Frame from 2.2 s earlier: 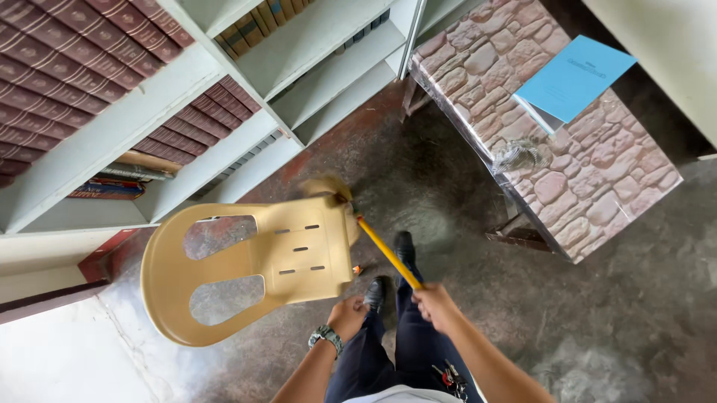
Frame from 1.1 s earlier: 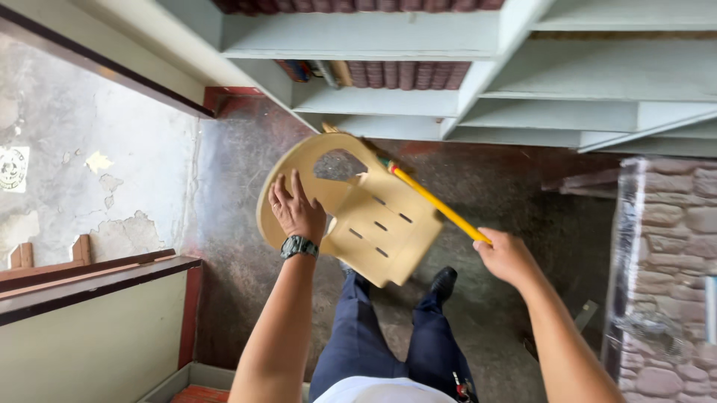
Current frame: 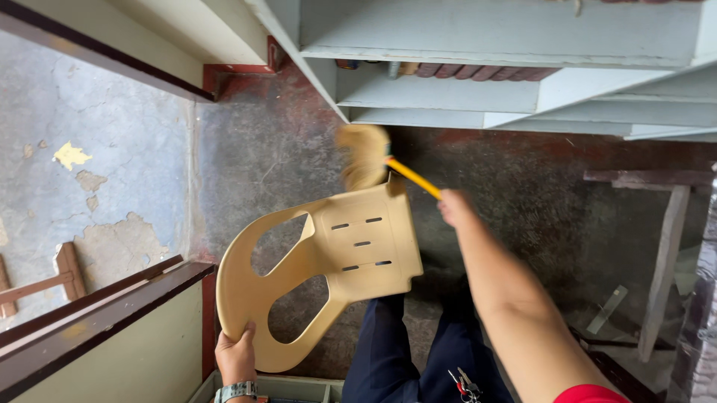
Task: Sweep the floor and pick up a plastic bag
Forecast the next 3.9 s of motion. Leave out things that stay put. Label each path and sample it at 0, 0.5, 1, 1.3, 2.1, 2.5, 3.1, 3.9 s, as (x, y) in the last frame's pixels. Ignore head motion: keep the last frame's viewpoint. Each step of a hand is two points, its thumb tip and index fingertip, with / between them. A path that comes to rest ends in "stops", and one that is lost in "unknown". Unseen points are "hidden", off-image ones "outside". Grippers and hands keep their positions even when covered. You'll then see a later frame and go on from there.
straw broom with yellow handle: (394, 165) (626, 179) (561, 218) (655, 210) (626, 253) (570, 312) (663, 357) (671, 353)
beige plastic chair: (319, 255) (366, 217) (412, 197) (427, 196) (427, 187) (449, 181) stops
left hand: (253, 328)/(246, 324) (301, 266)/(294, 263) (369, 237)/(351, 233) (393, 242)/(371, 236) (393, 230)/(366, 221) (408, 333)/(401, 332) (484, 355)/(473, 344) (535, 378)/(519, 365)
right hand: (439, 197)/(436, 203) (602, 233)/(595, 236) (608, 282)/(596, 287) (608, 280)/(605, 276) (567, 334)/(559, 338) (528, 398)/outside (607, 391)/(601, 389) (615, 399)/(605, 396)

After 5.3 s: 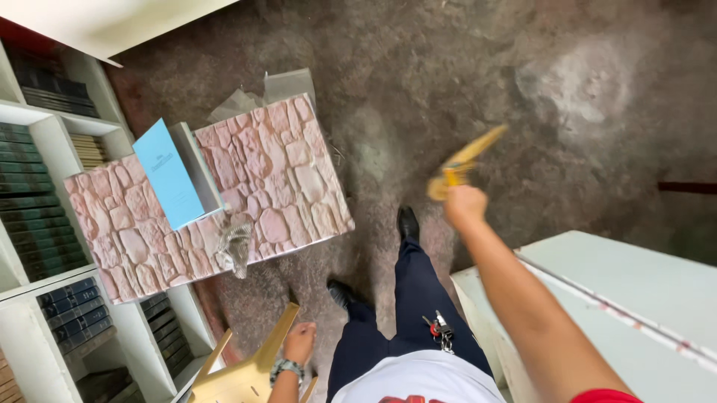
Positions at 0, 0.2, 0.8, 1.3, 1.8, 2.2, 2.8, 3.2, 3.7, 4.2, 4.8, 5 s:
straw broom with yellow handle: (454, 179) (366, 155) (419, 138) (393, 114) (375, 93) (385, 32) (257, 45) (225, 52) (253, 102) (231, 69) (232, 100) (241, 114)
left hand: (318, 324)/(320, 327) (382, 286)/(379, 283) (374, 254)/(368, 257) (369, 221)/(365, 227) (372, 203)/(370, 214) (421, 138)/(415, 145) (381, 147)/(383, 159) (341, 92)/(349, 107) (363, 52)/(370, 60) (367, 55)/(376, 63) (371, 62)/(381, 66) (370, 61)/(381, 65)
right hand: (458, 202)/(458, 208) (416, 198)/(411, 194) (507, 179)/(502, 165) (470, 143)/(465, 134) (425, 112)/(417, 111) (465, 50)/(459, 44) outside/(372, 8) outside (286, 30)/(294, 29) (249, 13)/(254, 26) (245, 32)/(248, 46) (250, 80)/(254, 87)

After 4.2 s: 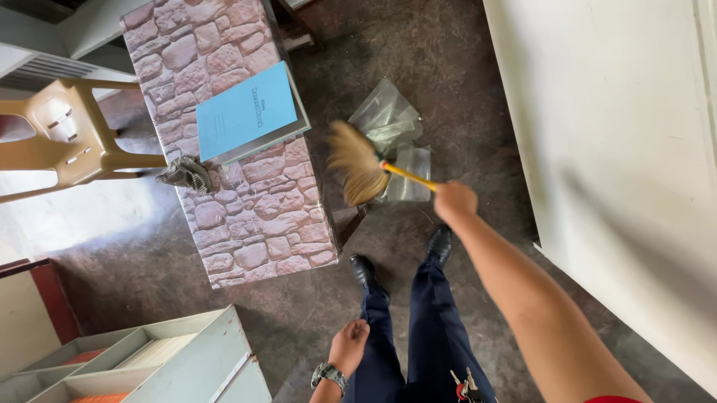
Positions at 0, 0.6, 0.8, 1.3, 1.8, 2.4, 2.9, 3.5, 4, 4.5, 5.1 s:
straw broom with yellow handle: (389, 168) (334, 188) (328, 186) (359, 111) (349, 139) (388, 149) (363, 72) (292, 56) outside outside outside
left hand: (367, 331)/(368, 330) (362, 332)/(365, 332) (368, 327)/(371, 329) (382, 336)/(385, 336) (382, 310)/(385, 308) (371, 324)/(373, 326) (363, 222)/(364, 219) (312, 92)/(317, 95) (313, 70)/(318, 82) (291, 66)/(300, 72) (278, 105)/(287, 113)
right hand: (442, 201)/(436, 196) (400, 215)/(394, 207) (361, 203)/(359, 201) (411, 149)/(408, 146) (432, 197)/(424, 182) (453, 167)/(445, 160) (472, 95)/(460, 87) (338, 52)/(336, 55) outside outside outside

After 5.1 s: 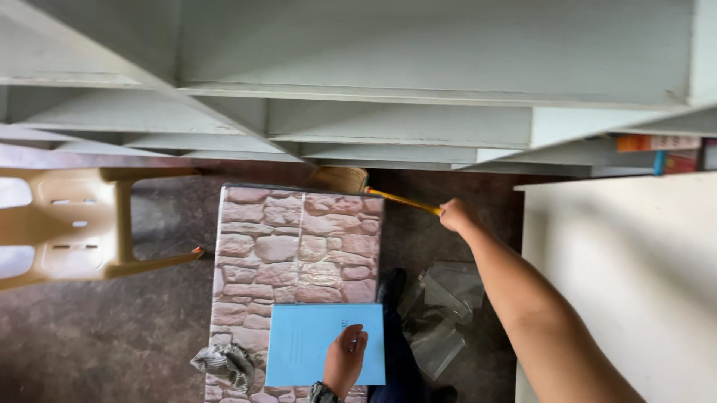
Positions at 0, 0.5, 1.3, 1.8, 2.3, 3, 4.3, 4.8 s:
straw broom with yellow handle: (374, 193) (469, 232) (516, 244) (547, 252) (553, 299) (485, 303) (450, 256) (356, 200)
low table with pink stone-pattern top: (294, 313) (294, 313) (294, 313) (294, 313) (294, 313) (294, 313) (297, 331) (298, 319)
left hand: (365, 338)/(364, 333) (402, 356)/(396, 347) (410, 364)/(402, 356) (421, 363)/(413, 353) (425, 373)/(418, 363) (418, 377)/(409, 365) (407, 314)/(400, 309) (392, 269)/(390, 260)
right hand: (439, 216)/(436, 211) (522, 294)/(512, 292) (529, 306)/(522, 305) (558, 347)/(539, 355) (562, 402)/(543, 401) (516, 369)/(508, 376) outside (464, 307)/(458, 289)

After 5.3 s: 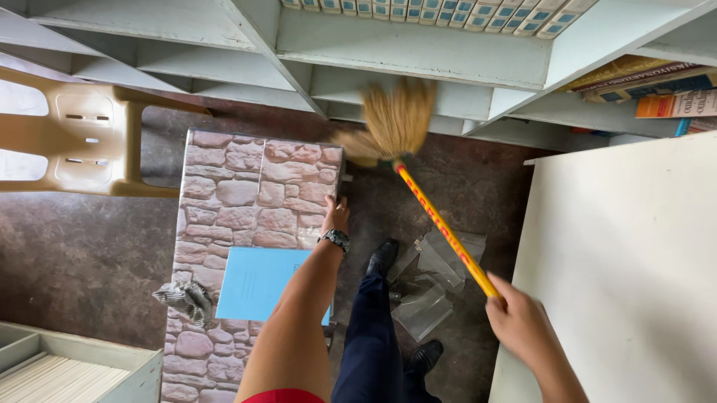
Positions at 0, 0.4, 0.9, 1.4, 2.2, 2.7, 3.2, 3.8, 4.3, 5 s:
straw broom with yellow handle: (404, 175) (413, 119) (466, 123) (470, 168) (485, 157) (387, 159) (381, 192) (350, 131) (391, 125) (431, 162)
left hand: (350, 230)/(348, 215) (386, 256)/(382, 240) (418, 316)/(411, 302) (410, 325)/(401, 309) (408, 378)/(400, 356) (416, 381)/(408, 359) (404, 354)/(396, 334) (402, 323)/(397, 311) (387, 302)/(385, 294) (391, 300)/(388, 290)
right hand: (495, 304)/(490, 279) (495, 268)/(496, 250) (536, 283)/(534, 267) (508, 272)/(505, 256) (501, 281)/(507, 263) (433, 248)/(441, 223) (454, 237)/(451, 218) (426, 208)/(425, 188) (450, 213)/(453, 203) (478, 238)/(483, 228)

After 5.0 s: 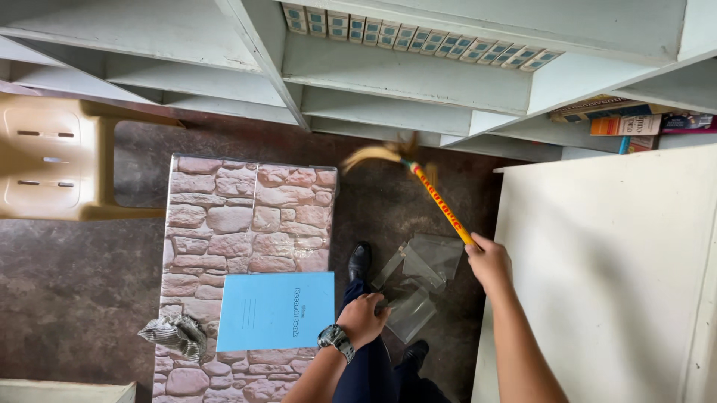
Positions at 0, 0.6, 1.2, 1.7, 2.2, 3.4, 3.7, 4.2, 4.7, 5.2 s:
straw broom with yellow handle: (420, 175) (378, 146) (389, 189) (372, 165) (460, 198) (454, 341) (439, 323) (241, 388) (470, 402) outside
left hand: (389, 312)/(384, 301) (395, 316)/(388, 305) (385, 316)/(379, 307) (380, 316)/(374, 305) (377, 326)/(369, 314) outside outside outside outside outside
right hand: (468, 248)/(471, 237) (431, 239)/(434, 224) (471, 273)/(463, 250) (414, 202)/(414, 198) (488, 252)/(492, 245) outside outside outside outside outside

